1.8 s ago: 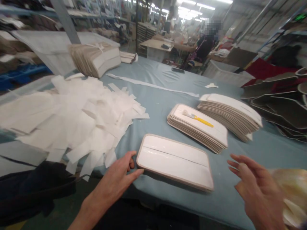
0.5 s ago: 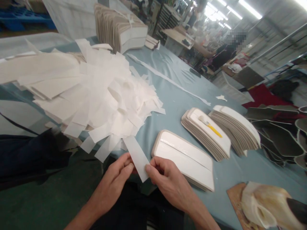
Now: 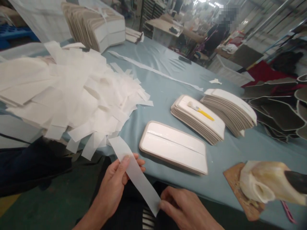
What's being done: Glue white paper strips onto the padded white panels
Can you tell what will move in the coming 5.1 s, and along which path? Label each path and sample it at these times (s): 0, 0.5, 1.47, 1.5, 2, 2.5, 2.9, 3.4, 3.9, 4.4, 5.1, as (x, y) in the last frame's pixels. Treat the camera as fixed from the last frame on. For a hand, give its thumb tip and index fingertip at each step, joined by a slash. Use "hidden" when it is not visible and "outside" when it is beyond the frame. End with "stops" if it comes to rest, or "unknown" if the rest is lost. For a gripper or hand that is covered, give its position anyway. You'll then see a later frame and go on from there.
white paper strip: (135, 174) (159, 164) (162, 139) (162, 139) (158, 136) (157, 136) (158, 137) (158, 136) (165, 139) (172, 139) (179, 140)
left hand: (132, 156)/(137, 158) (177, 183)/(173, 197) (143, 152)/(145, 149) (142, 151)/(145, 148) (140, 144)/(142, 142) (140, 144)/(142, 141) (140, 142)/(143, 137) (150, 148)/(151, 136) (152, 150)/(151, 136) (151, 148)/(153, 135) (153, 142)/(156, 132)
right hand: (161, 200)/(164, 207) (162, 163)/(159, 173) (161, 133)/(164, 139) (161, 132)/(163, 139) (158, 129)/(161, 137) (158, 129)/(160, 136) (158, 129)/(160, 136) (158, 128)/(159, 135) (161, 130)/(164, 136) (175, 138)/(179, 144) (185, 139)/(192, 149)

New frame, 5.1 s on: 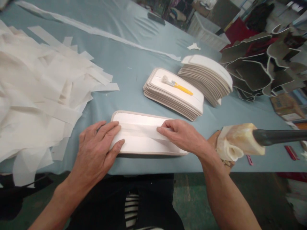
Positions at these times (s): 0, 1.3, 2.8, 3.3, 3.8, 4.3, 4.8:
white paper strip: (150, 132) (147, 132) (131, 133) (130, 132) (133, 132) stops
left hand: (120, 141)/(122, 128) (107, 142)/(105, 130) (107, 143)/(107, 131) stops
right hand: (159, 128)/(167, 137) (160, 131)/(165, 138) (129, 126)/(137, 135) (128, 125)/(139, 135) (131, 126)/(143, 135) (129, 125)/(141, 134) (128, 125)/(139, 133)

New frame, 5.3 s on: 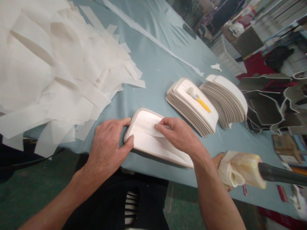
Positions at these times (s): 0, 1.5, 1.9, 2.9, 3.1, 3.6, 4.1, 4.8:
left hand: (129, 134)/(130, 123) (136, 127)/(134, 114) (134, 126)/(133, 113) (137, 117)/(133, 108) (137, 118)/(133, 108) (129, 118)/(135, 113) (135, 133)/(146, 125) (126, 118)/(129, 107)

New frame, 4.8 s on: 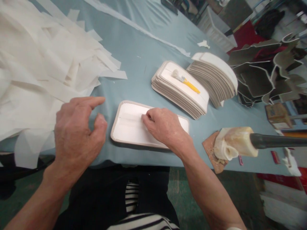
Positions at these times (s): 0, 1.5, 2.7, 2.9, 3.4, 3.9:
left hand: (104, 114)/(108, 103) (119, 124)/(117, 123) (107, 122)/(118, 111) (113, 124)/(127, 115) (116, 127)/(127, 121) (117, 128)/(126, 122)

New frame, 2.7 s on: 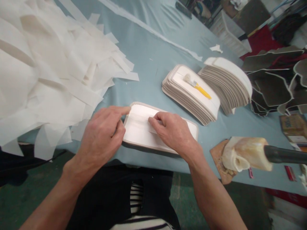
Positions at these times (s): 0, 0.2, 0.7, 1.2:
left hand: (119, 121)/(130, 111) (124, 124)/(137, 116) (127, 127)/(136, 121) (128, 128)/(136, 122)
right hand: (151, 118)/(154, 128) (151, 118)/(154, 128) (154, 116)/(156, 130) (156, 117)/(159, 132)

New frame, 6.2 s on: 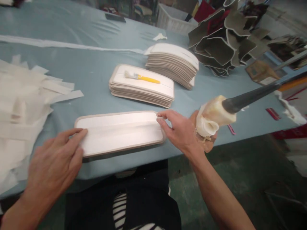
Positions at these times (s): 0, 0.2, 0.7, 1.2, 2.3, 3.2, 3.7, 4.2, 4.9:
left hand: (80, 147)/(85, 132) (85, 145)/(84, 132) (77, 146)/(79, 135) (115, 150)/(113, 131) (104, 155)/(88, 133) (110, 157)/(104, 134) unknown
right hand: (158, 119)/(154, 117) (139, 145)/(138, 124) (140, 147)/(141, 127) (113, 162)/(115, 132) (134, 154)/(142, 128) (130, 152)/(133, 129) (143, 146)/(148, 126) (154, 80)/(155, 73) (148, 85)/(149, 85)

